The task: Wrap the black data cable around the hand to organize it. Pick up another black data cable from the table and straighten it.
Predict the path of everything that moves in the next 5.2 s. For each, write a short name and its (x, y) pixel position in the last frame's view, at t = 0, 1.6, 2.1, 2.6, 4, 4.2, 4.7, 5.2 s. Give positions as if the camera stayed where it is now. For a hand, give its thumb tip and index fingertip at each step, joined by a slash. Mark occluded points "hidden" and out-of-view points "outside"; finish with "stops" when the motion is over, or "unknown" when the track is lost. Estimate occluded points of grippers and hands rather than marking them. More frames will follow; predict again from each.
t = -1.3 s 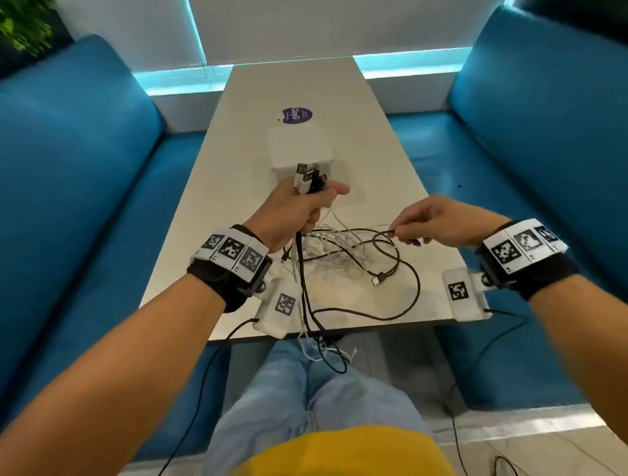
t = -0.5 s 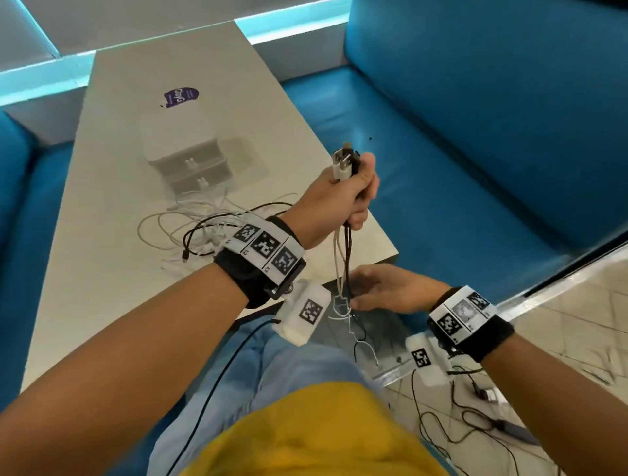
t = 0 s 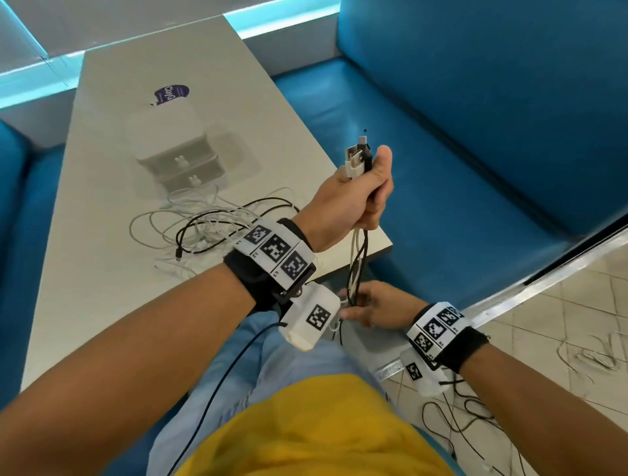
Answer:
bundle of black and white cables: (358, 245) (348, 272) (311, 259) (236, 218) (160, 286) (159, 285) (159, 281) (167, 258)
white data cable: (206, 228) (206, 228) (206, 228) hidden (188, 250) (188, 247) (155, 227) (164, 220)
left hand: (386, 151)/(371, 200) (381, 216)/(385, 222) (338, 195)/(348, 183) (194, 135)/(207, 159) (160, 218)/(170, 228) (160, 220)/(170, 227) (162, 220)/(158, 218) (135, 182)/(153, 184)
right hand: (337, 314)/(337, 305) (335, 155)/(321, 179) (285, 129)/(274, 161) (260, 216)/(255, 239) (209, 237)/(206, 235) (200, 227)/(190, 225) (162, 203)/(165, 203) (180, 205)/(172, 204)

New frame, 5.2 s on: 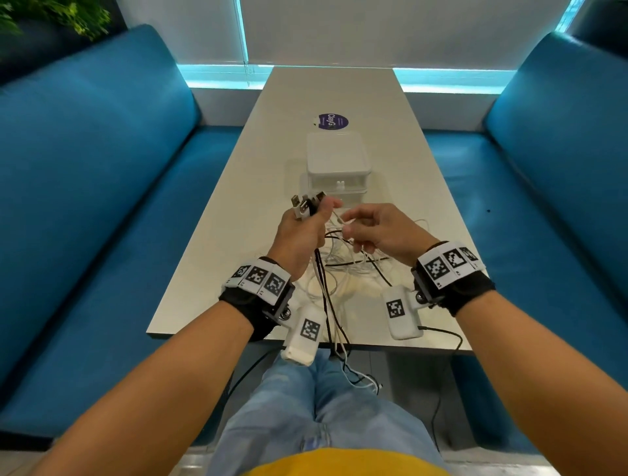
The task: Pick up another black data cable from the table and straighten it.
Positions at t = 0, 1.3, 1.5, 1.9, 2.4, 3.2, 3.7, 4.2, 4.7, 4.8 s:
bundle of black and white cables: (320, 270) (328, 272) (333, 275) (333, 279) (311, 254) (330, 279) (326, 273) (315, 265) (326, 283) (325, 282)
white data cable: (343, 240) (379, 236) (385, 231) (350, 224) (322, 232) (347, 179) (379, 172) (362, 185) (405, 222) (417, 215)
left hand: (328, 198)/(340, 205) (352, 218)/(363, 206) (370, 217)/(365, 227) (369, 224)/(365, 226) (331, 178)/(335, 184) (374, 227)/(364, 233) (355, 202)/(359, 213) (340, 194)/(347, 205) (366, 229)/(357, 235) (363, 227)/(359, 233)
right hand: (344, 228)/(339, 225) (372, 227)/(366, 228) (374, 220)/(367, 218) (359, 218)/(369, 190) (369, 253)/(371, 239) (383, 169)/(374, 175) (354, 275)/(355, 253) (362, 257)/(363, 224) (364, 181)/(358, 189) (378, 175)/(368, 179)

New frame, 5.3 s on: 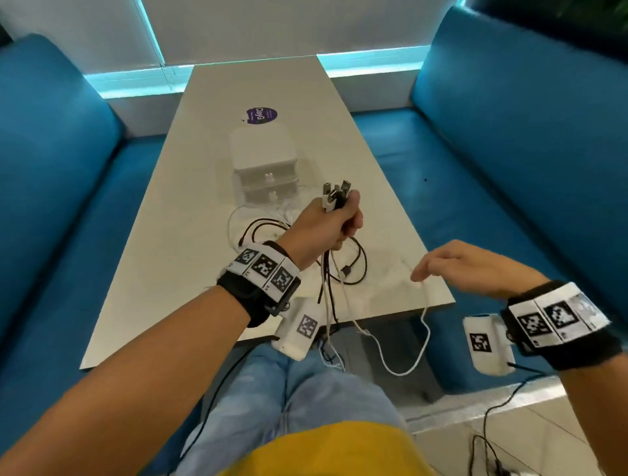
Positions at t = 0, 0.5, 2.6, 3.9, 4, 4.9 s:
bundle of black and white cables: (326, 270) (451, 287) (428, 323) (453, 293) (455, 286) (469, 277)
left hand: (357, 190)/(356, 225) (486, 202)/(464, 246) (467, 269)/(471, 256) (462, 292)/(466, 261) (445, 282)/(469, 255) (457, 251)/(451, 252)
right hand: (426, 267)/(409, 282) (414, 310)/(442, 324) (452, 202)/(407, 236) (460, 269)/(469, 294) (468, 255)/(474, 283) (422, 386)/(437, 384)

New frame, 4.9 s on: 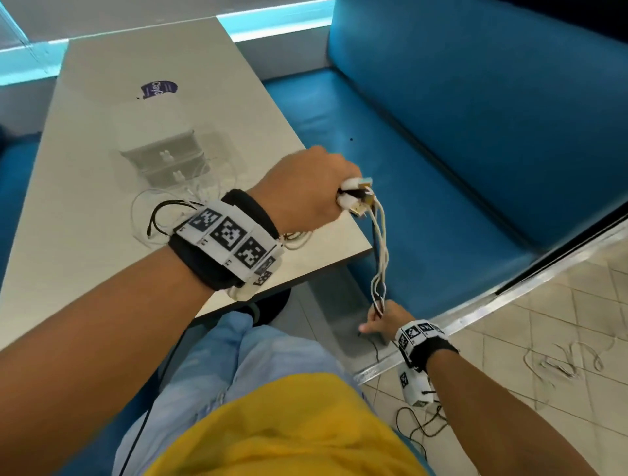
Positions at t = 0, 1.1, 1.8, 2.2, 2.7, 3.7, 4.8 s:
bundle of black and white cables: (376, 221) (221, 303) (141, 309) (176, 285) (169, 264) (180, 256) (136, 244)
black data cable: (169, 208) (169, 208) (213, 217) (219, 215) (212, 223) (222, 206) (155, 191)
left hand: (344, 195)/(342, 197) (230, 234)/(224, 219) (137, 229)/(154, 246) (180, 216)/(177, 203) (125, 182)/(149, 193) (155, 192)/(164, 174) (100, 158)/(107, 156)
right hand: (360, 330)/(373, 325) (152, 211)/(166, 247) (277, 240)/(268, 236) (212, 188)/(200, 185) (215, 234)/(215, 237) (189, 177)/(187, 176) (223, 178)/(220, 178)

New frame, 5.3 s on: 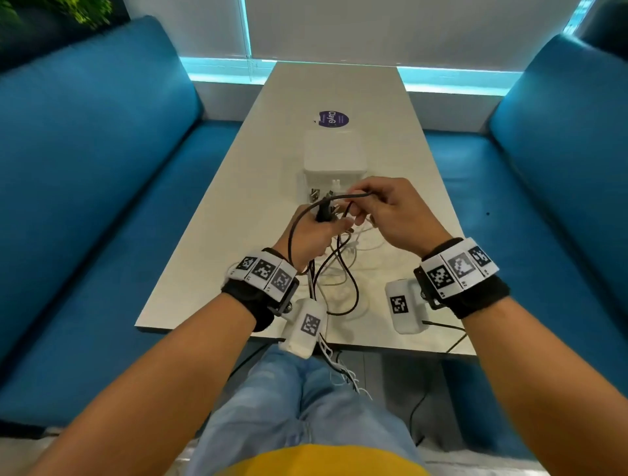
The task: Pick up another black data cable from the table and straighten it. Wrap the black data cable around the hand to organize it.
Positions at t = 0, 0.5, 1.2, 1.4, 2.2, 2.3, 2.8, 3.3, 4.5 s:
bundle of black and white cables: (312, 278) (312, 293) (299, 268) (293, 262) (328, 212) (331, 220) (304, 272) (313, 276) (491, 400)
black data cable: (329, 201) (388, 203) (327, 171) (293, 146) (393, 249) (407, 229) (382, 252) (363, 282) hidden
left hand: (351, 219)/(353, 213) (354, 228)/(354, 230) (306, 182)/(324, 187) (293, 169)/(312, 173) (351, 216)/(357, 215) (348, 227)/(351, 231) (325, 193)/(332, 197) (341, 201)/(345, 191) (553, 339)/(577, 352)
right hand: (356, 195)/(345, 203) (377, 161)/(367, 162) (376, 239)/(376, 245) (395, 247)/(390, 239) (365, 172)/(351, 173) (386, 139)/(373, 137) (358, 265)/(357, 248) (356, 219)/(351, 224) (535, 324)/(524, 304)

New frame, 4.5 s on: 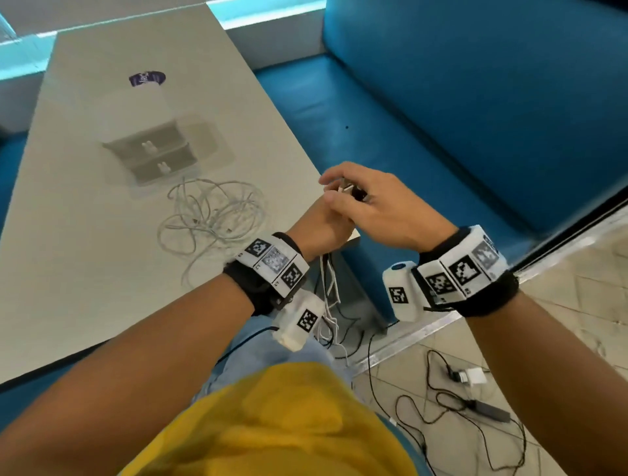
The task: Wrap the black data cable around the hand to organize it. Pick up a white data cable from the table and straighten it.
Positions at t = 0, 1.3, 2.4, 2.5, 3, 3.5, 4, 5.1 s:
bundle of black and white cables: (327, 275) (322, 227) (349, 217) (351, 211) (346, 153) (363, 196) (302, 256) (113, 292)
thin tangled white cable: (211, 218) (211, 218) (211, 218) (211, 218) (211, 218) (211, 218) (211, 218) (182, 230)
left hand: (361, 203)/(373, 205) (367, 160)/(359, 167) (364, 239)/(352, 220) (359, 222)/(345, 215) (331, 128)/(295, 149) (349, 208)/(319, 197) (331, 201)/(336, 211) (98, 203)/(114, 226)
right hand: (324, 196)/(319, 184) (386, 110)/(330, 115) (357, 194)/(349, 197) (364, 185)/(356, 184) (354, 253)/(375, 266) (355, 320)/(361, 302) (332, 170)/(330, 188) (198, 238)/(216, 231)

